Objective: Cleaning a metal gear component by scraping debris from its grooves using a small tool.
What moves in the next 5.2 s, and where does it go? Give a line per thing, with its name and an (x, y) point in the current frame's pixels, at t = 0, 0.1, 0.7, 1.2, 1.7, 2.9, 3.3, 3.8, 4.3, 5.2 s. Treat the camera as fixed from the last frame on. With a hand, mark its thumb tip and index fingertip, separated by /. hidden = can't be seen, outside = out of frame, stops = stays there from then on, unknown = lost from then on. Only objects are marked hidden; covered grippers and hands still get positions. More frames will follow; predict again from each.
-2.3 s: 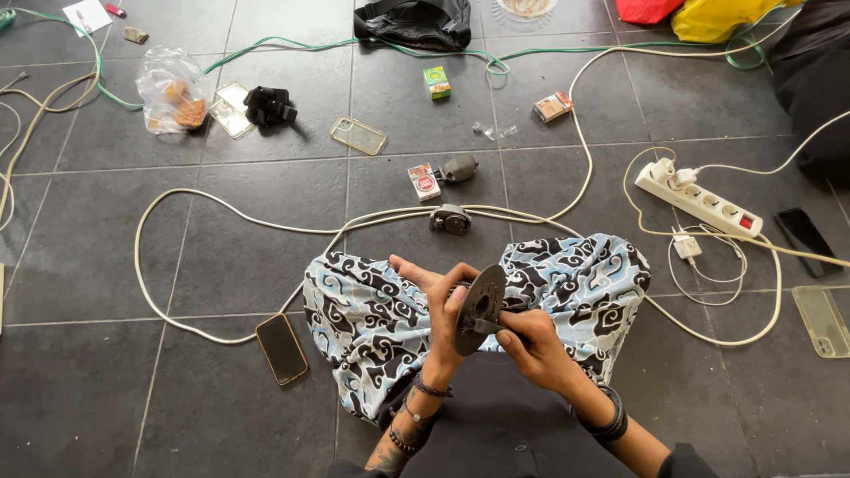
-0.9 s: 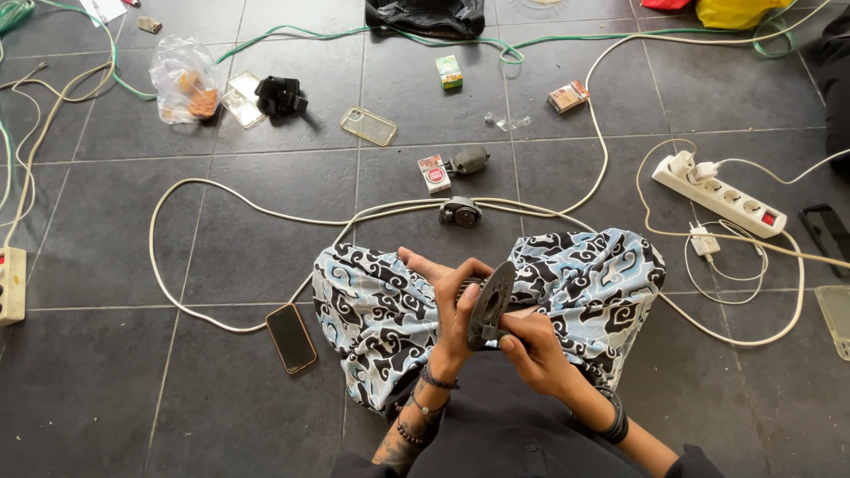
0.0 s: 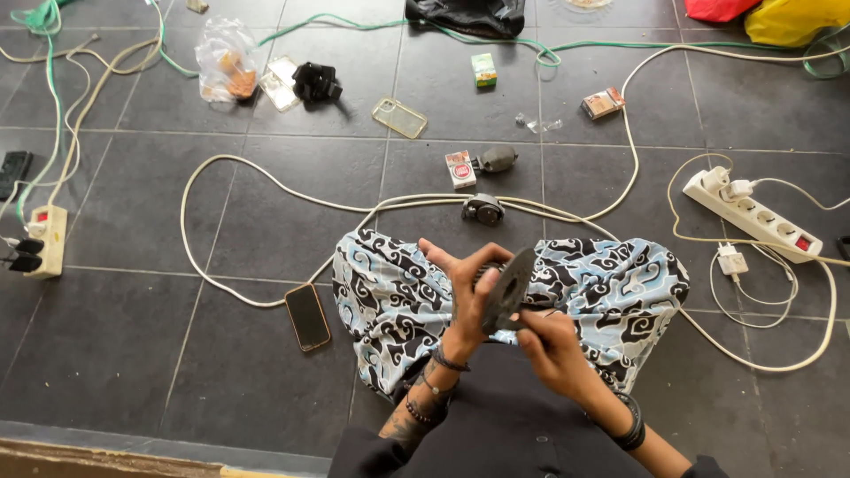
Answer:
metal gear with disc flange: (505, 288) (501, 286) (515, 293) (501, 287) (489, 279) (501, 284) (494, 288) (511, 303) (480, 277) (459, 274)
small black brush: (515, 323) (507, 330) (540, 287) (518, 309) (546, 244) (515, 323) (532, 326) (577, 287) (529, 235) (537, 249)
left hand: (499, 275)/(519, 270) (490, 272)/(511, 263) (510, 275)/(530, 271) (494, 264)/(516, 265) (453, 254)/(486, 261) (467, 267)/(494, 229) (445, 274)/(492, 224) (473, 287)/(521, 240) (452, 265)/(470, 262) (443, 252)/(441, 250)
right hand: (521, 327)/(531, 349) (514, 335)/(528, 359) (545, 297)/(541, 331) (517, 313)/(527, 341) (509, 275)/(517, 269) (525, 336)/(518, 322) (542, 331)/(534, 318) (591, 303)/(588, 285) (534, 246)/(530, 251) (526, 260)/(523, 261)

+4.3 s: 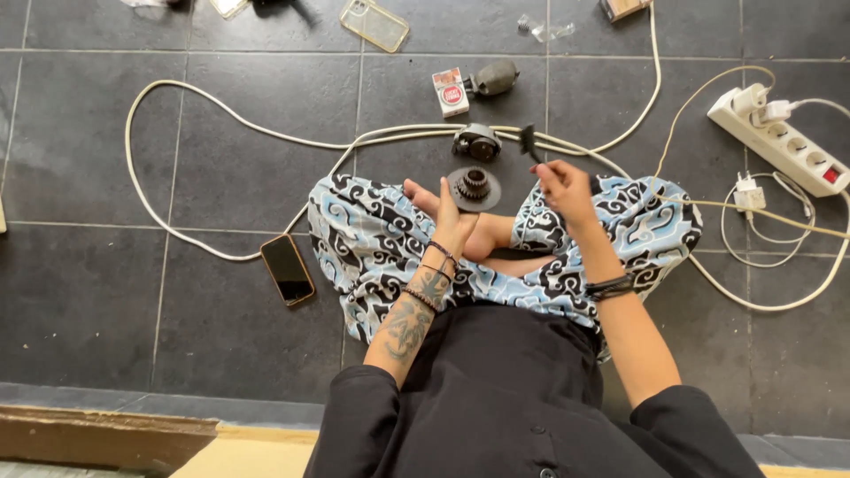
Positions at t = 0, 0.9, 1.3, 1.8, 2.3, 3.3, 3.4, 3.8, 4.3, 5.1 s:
metal gear with disc flange: (474, 187) (450, 180) (446, 169) (437, 168) stops
small black brush: (534, 150) (541, 156) (494, 123) (493, 158) (492, 172) (488, 181) (488, 184) (485, 168) (491, 156) (489, 176)
left hand: (442, 178)/(463, 173) (433, 161)/(430, 157) (452, 171)/(439, 147) (483, 193)/(474, 144) (482, 208)/(474, 152) (482, 210)/(474, 155) (481, 209)/(474, 154) (480, 209)/(473, 153) (484, 206)/(480, 150) (482, 201)/(479, 148)
right hand: (538, 164)/(533, 169) (527, 170)/(523, 171) (480, 140)/(489, 128) (501, 170)/(500, 159) (497, 189)/(490, 168) (497, 205)/(488, 183) (496, 209)/(487, 188) (493, 190)/(485, 170) (496, 174)/(489, 157) (496, 193)/(491, 176)

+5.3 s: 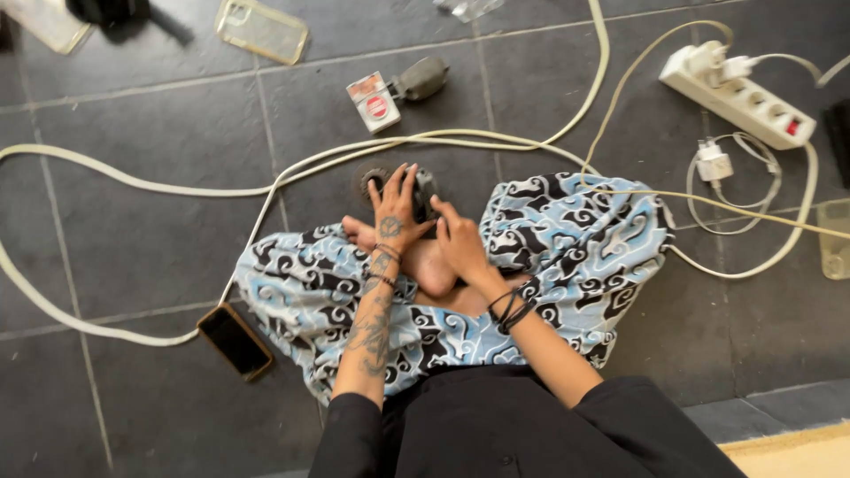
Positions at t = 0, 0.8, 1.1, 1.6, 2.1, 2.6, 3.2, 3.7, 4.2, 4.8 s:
small black brush: (433, 199) (428, 181) (435, 211) (434, 205) (432, 194) (432, 181) (433, 185) (438, 201) (436, 208) (437, 212)
right hand: (441, 223)/(431, 199) (439, 203)/(427, 182) (448, 239)/(436, 216) (446, 233)/(435, 208) (442, 220)/(431, 196) (444, 202)/(431, 180) (446, 207)/(433, 187) (449, 225)/(438, 205) (448, 233)/(437, 213) (449, 239)/(437, 217)

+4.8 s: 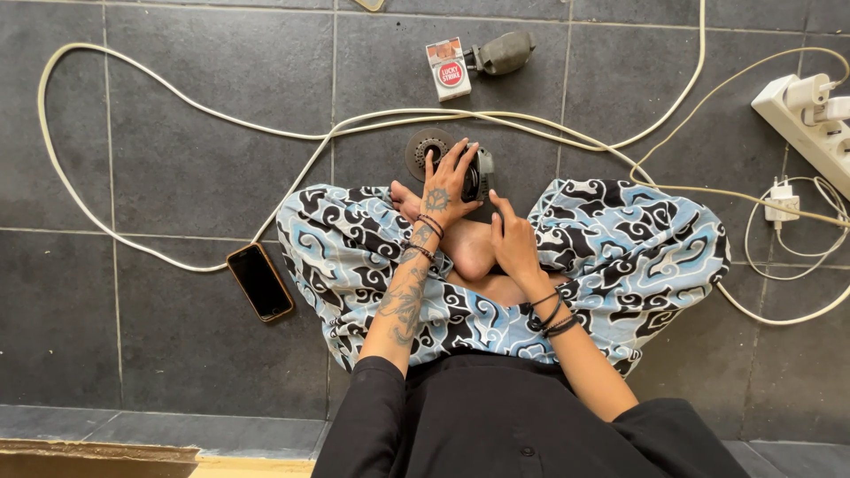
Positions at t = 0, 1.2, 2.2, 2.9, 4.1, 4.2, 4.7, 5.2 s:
small black brush: (491, 189) (506, 182) (521, 222) (510, 220) (487, 206) (491, 206) (483, 211) (500, 210)
round grey metal housing: (478, 174) (480, 174) (473, 211) (486, 206) (481, 189) (486, 194) (472, 204) (479, 207)
left hand: (478, 202)/(477, 144) (478, 206)/(478, 144) (446, 200)/(483, 180) (472, 204)/(486, 183) (490, 168)/(403, 157) (485, 194)/(496, 172) (458, 189)/(404, 183) (463, 200)/(480, 182)
right hand: (497, 218)/(490, 194) (509, 205)/(507, 184) (513, 215)/(523, 232) (486, 223)/(513, 222) (496, 212)/(497, 227) (500, 204)/(500, 220) (492, 208)/(502, 237) (505, 207)/(517, 229)

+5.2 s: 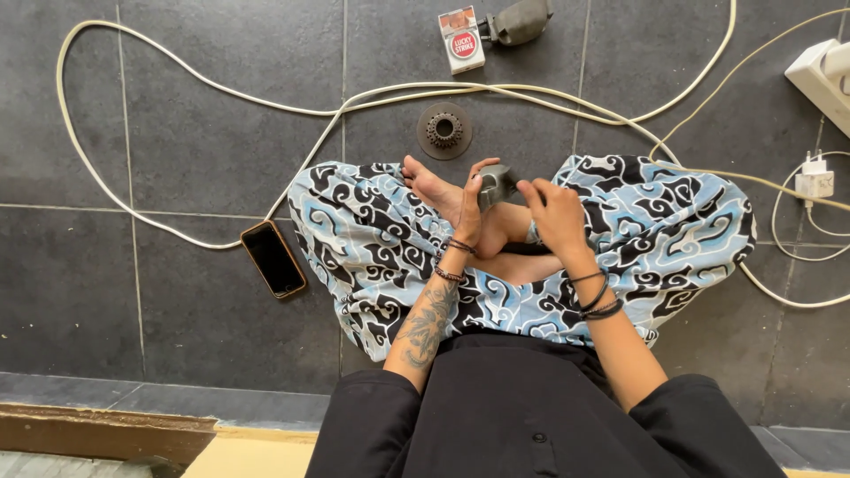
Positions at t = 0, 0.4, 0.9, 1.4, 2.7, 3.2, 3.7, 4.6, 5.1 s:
small black brush: (515, 186) (508, 192) (504, 192) (513, 182) (497, 189) (514, 186) (518, 177) (494, 196) (498, 200)
left hand: (477, 175)/(496, 157) (456, 177)/(475, 160) (462, 179)/(453, 151) (460, 177)/(477, 154) (461, 182)/(442, 152) (462, 176)/(468, 153) (470, 177)/(498, 156) (471, 170)/(484, 152) (477, 176)/(511, 166)
right hand: (520, 183)/(533, 207) (509, 188)/(522, 209) (508, 189)/(520, 211) (518, 178)/(531, 205) (500, 187)/(512, 212) (519, 182)/(528, 210) (522, 175)/(535, 203) (502, 196)/(519, 217) (498, 201)/(518, 223)

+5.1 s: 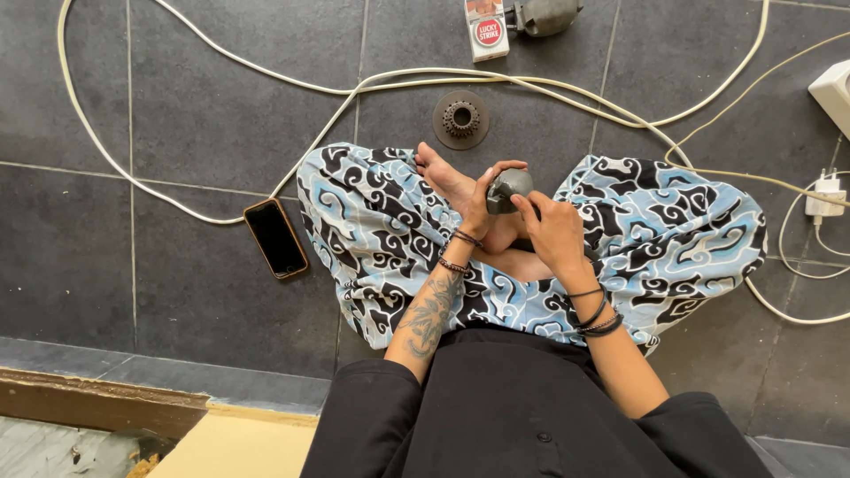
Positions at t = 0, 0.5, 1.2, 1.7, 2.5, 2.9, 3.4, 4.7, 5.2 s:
small black brush: (511, 197) (511, 203) (516, 217) (511, 217) (550, 183) (567, 148) (610, 194) (662, 278) (599, 303)
round grey metal housing: (509, 189) (507, 185) (497, 181) (495, 182) (523, 170) (527, 160) (570, 215) (603, 281) (579, 265)
left hand: (490, 171)/(525, 164) (485, 168)/(493, 155) (473, 159)/(433, 162) (463, 162)/(424, 167) (517, 182)/(508, 153) (531, 194)/(508, 154) (569, 178)/(574, 201) (573, 259)/(612, 216) (545, 241)/(580, 204)
right hand: (512, 197)/(529, 221) (519, 204)/(531, 231) (516, 228)/(527, 227) (511, 228)/(516, 218) (535, 187)/(536, 187) (551, 154)/(554, 178) (584, 201)/(598, 225) (667, 313)/(678, 271) (616, 332)/(609, 297)

